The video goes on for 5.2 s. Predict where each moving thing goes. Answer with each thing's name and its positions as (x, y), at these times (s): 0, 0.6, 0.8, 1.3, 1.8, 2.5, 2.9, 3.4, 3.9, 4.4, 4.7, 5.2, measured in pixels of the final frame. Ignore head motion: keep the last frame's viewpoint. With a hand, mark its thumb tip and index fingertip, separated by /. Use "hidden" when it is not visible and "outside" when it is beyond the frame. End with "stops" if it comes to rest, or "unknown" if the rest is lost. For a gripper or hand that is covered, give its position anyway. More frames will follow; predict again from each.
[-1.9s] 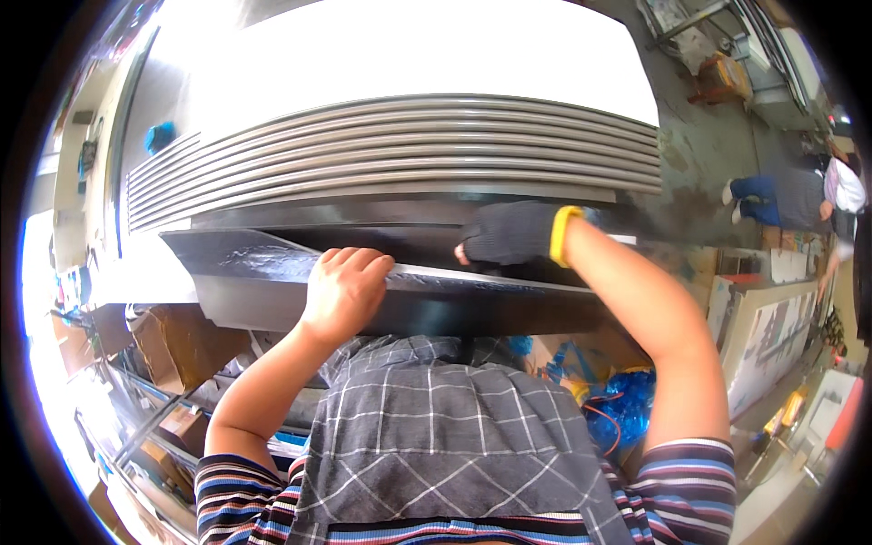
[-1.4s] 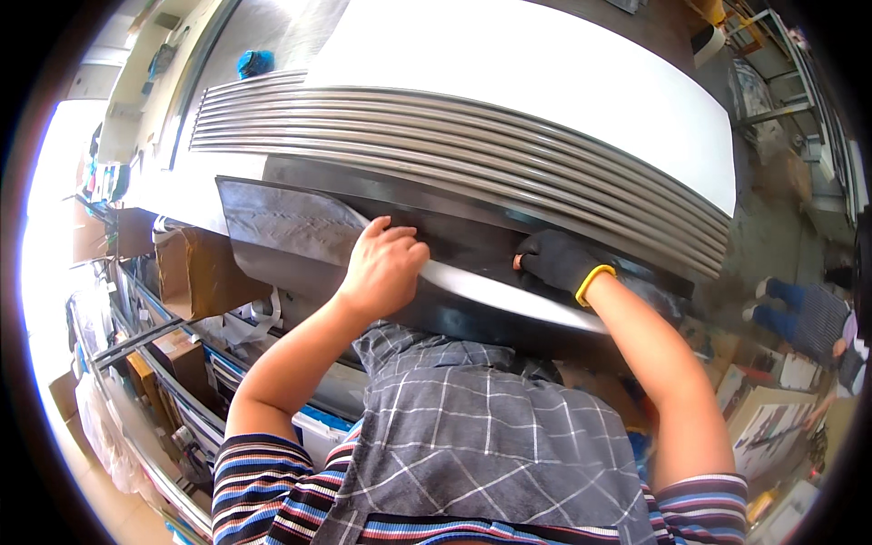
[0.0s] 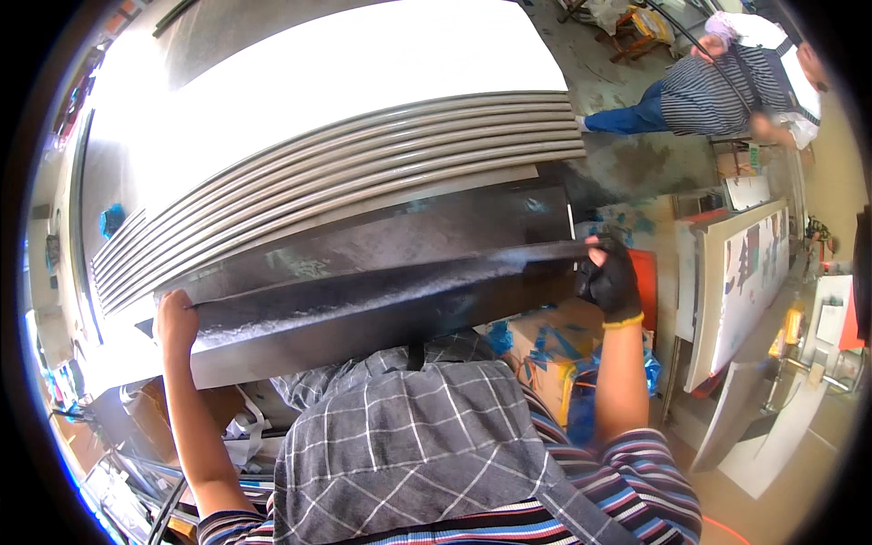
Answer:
long black-and-white sheet: (381, 307) (350, 38) (374, 37) (379, 77) (365, 79) (352, 87) (294, 88) (308, 82) (314, 80) (368, 67) (359, 71) (359, 71)
long black-and-white sheet: (381, 243) (381, 243) (381, 243) (381, 243) (381, 243) (381, 243) (381, 243) (381, 243) (381, 243) (381, 243) (381, 243) (408, 256)
left hand: (186, 314)/(186, 306) (56, 223)/(58, 215) (141, 151)/(135, 155) (207, 171)/(197, 169) (197, 189)/(190, 188) (206, 199)/(201, 192) (146, 209)/(150, 206) (159, 232)/(160, 236) (157, 231)/(149, 238) (284, 154)/(264, 158) (317, 245)/(309, 238) (350, 282)/(342, 267)
right hand: (594, 251)/(587, 246) (680, 81)/(680, 68) (629, 71)/(621, 65) (585, 99)/(577, 107) (574, 104)/(578, 114) (572, 110)/(577, 117) (594, 108)/(599, 117) (605, 109)/(605, 117) (608, 117)/(618, 118) (523, 124)/(547, 100) (586, 174)/(582, 180) (568, 220)/(575, 206)

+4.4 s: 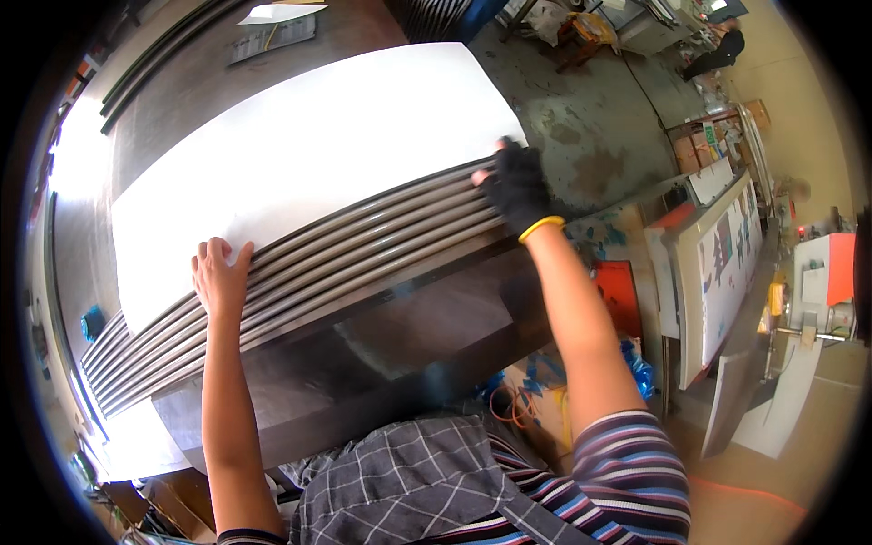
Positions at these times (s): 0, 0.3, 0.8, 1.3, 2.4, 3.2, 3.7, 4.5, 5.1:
long black-and-white sheet: (368, 347) (368, 347) (372, 338) (376, 381) (317, 153) (282, 159) (267, 162) (304, 156) (304, 156)
left hand: (247, 248)/(228, 254) (298, 336)/(289, 331) (337, 366)/(327, 354) (175, 417)/(171, 394) (153, 311)/(147, 311) (138, 320)/(134, 326) (138, 334)/(139, 338) (248, 250)/(233, 249) (358, 357)/(347, 335)
right hand: (479, 177)/(500, 146) (549, 216)/(546, 220) (538, 264)/(542, 248) (621, 280)/(612, 283) (529, 145)/(533, 154) (537, 156)/(552, 158) (549, 142)/(551, 150) (377, 227)/(371, 186) (550, 253)/(549, 248)

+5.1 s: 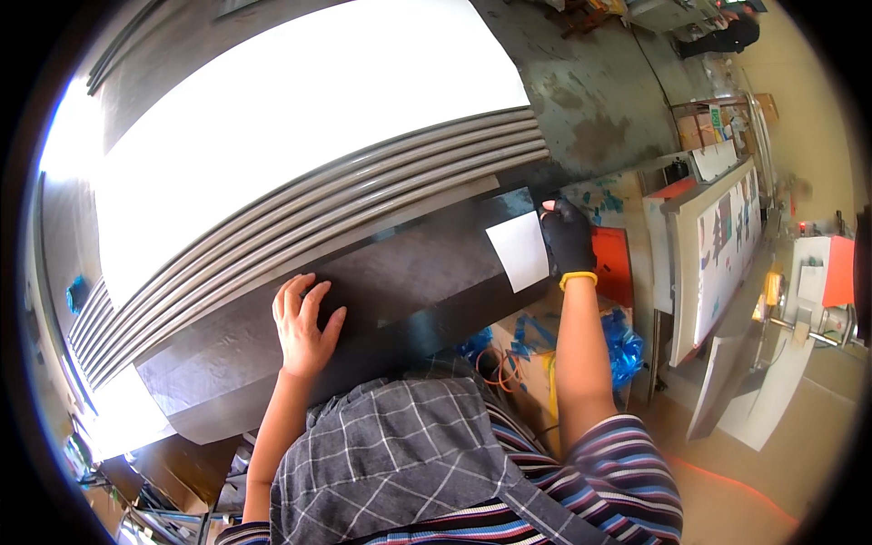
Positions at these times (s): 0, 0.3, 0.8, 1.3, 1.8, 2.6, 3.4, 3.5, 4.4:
long black-and-white sheet: (368, 313) (345, 311) (294, 336) (289, 340) (289, 340) (289, 340) (294, 336) (294, 337) (301, 363)
small white paper card: (519, 251) (508, 263) (432, 283) (433, 283) (432, 283) (428, 380) (488, 250) stops
left hand: (337, 311)/(325, 287) (316, 332)/(304, 297) (316, 335)/(303, 303) (361, 308)/(347, 279) (360, 308)/(347, 279) (357, 308)/(344, 281) (365, 283)/(352, 236) (365, 284)/(352, 236) (222, 355)/(230, 338)
right hand: (545, 211)/(545, 206) (534, 238)/(537, 218) (458, 250)/(458, 236) (456, 247)/(461, 234) (460, 249)/(462, 232) (476, 376)/(469, 369) (439, 226)/(449, 208) (439, 225)/(449, 209) (491, 277)/(493, 268)

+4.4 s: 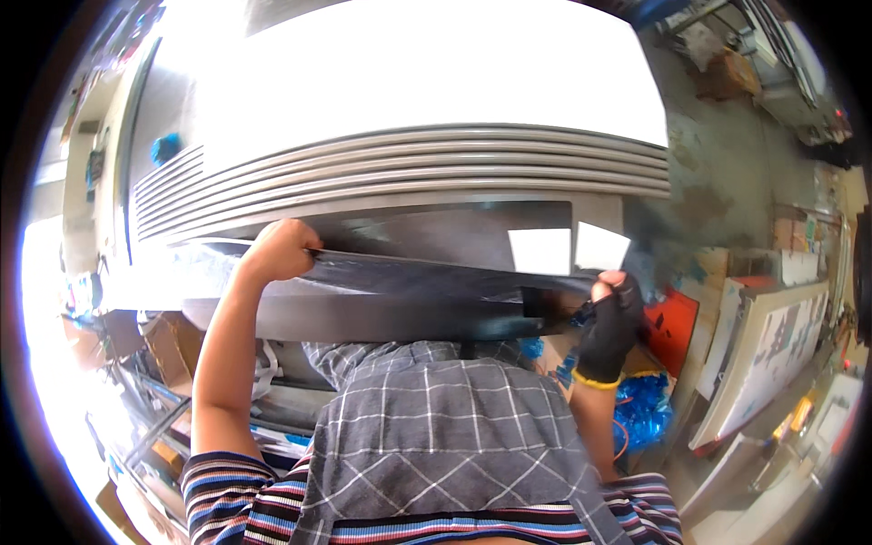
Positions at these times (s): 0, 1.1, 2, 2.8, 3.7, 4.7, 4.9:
long black-and-white sheet: (381, 297) (355, 324) (341, 308) (484, 67) (464, 72) (387, 62) (383, 65)
left hand: (303, 258)/(317, 246) (215, 315)/(218, 308) (111, 347)/(102, 335) (265, 132)/(261, 132) (261, 169)/(266, 163) (213, 179)/(213, 182) (221, 183)/(220, 188)
right hand: (600, 285)/(605, 278) (601, 237)/(598, 232) (688, 227)/(683, 216) (675, 153)/(671, 156) (667, 159)/(666, 165) (680, 162)/(678, 169) (680, 161)/(678, 168)

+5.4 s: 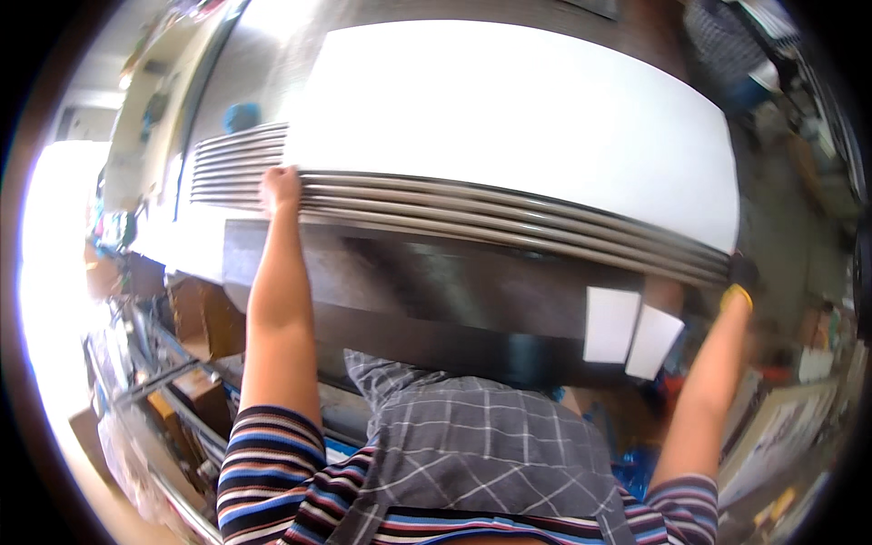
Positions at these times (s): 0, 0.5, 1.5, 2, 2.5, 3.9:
long black-and-white sheet: (518, 104) (564, 133) stops
small white paper card: (610, 324) (610, 324) (610, 324) (610, 324) (595, 324) (659, 349)
left hand: (288, 171)/(283, 177) (491, 228)/(487, 212) (511, 327)/(519, 289) (511, 328)/(519, 289) (497, 332)/(506, 294) (502, 319)/(515, 276)
right hand: (735, 249)/(734, 256) (686, 257)/(709, 246) (625, 302)/(636, 299) (629, 299)/(638, 293) (578, 351)/(584, 348) (637, 296)/(634, 289)

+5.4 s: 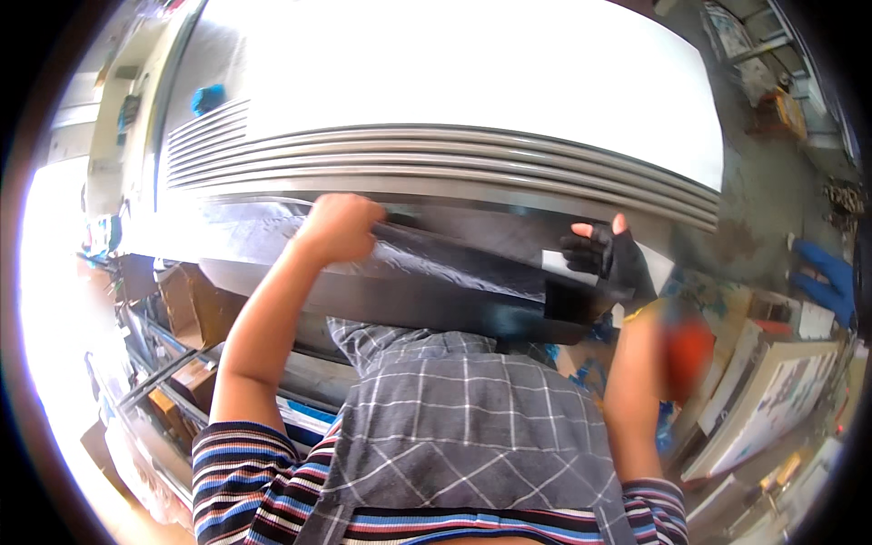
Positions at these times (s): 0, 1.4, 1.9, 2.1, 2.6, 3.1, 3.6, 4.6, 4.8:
long black-and-white sheet: (388, 279) (360, 286) (302, 293) (300, 309) (440, 285) (490, 153) (585, 64) (531, 72) (481, 53)
left hand: (359, 237)/(369, 227) (275, 243)/(272, 243) (294, 283)/(288, 283) (288, 308)/(277, 305) (255, 255)/(254, 251) (163, 161)/(162, 154) (340, 73)/(331, 76) (324, 136)/(315, 129) (293, 118)/(288, 118)
right hand: (623, 212)/(572, 229) (444, 180)/(446, 170) (320, 243)/(300, 227) (304, 243)/(288, 221) (676, 217)/(652, 214) (731, 199)/(726, 189) (738, 184)/(735, 184) (706, 191)/(705, 198) (719, 208)/(717, 214)

